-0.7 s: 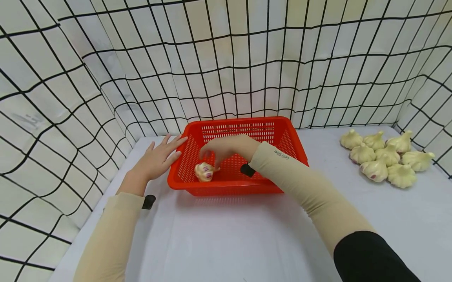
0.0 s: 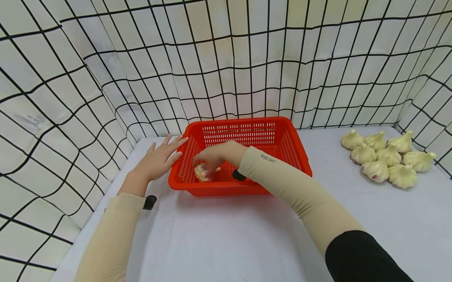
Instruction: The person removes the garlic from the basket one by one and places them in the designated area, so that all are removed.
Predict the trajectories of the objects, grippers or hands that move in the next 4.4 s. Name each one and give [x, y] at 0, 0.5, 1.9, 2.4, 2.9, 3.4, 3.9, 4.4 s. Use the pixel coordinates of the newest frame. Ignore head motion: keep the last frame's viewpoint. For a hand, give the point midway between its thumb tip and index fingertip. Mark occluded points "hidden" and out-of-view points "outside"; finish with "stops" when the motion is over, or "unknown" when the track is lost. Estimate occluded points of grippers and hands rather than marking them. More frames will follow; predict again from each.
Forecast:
purple-streaked garlic bulb: [203, 172] [205, 166] [222, 145] [235, 141] [254, 141] [279, 140] [303, 139] hidden
right hand: [188, 173] [191, 167] [206, 148] [219, 143] [238, 143] [263, 141] [286, 141] unknown

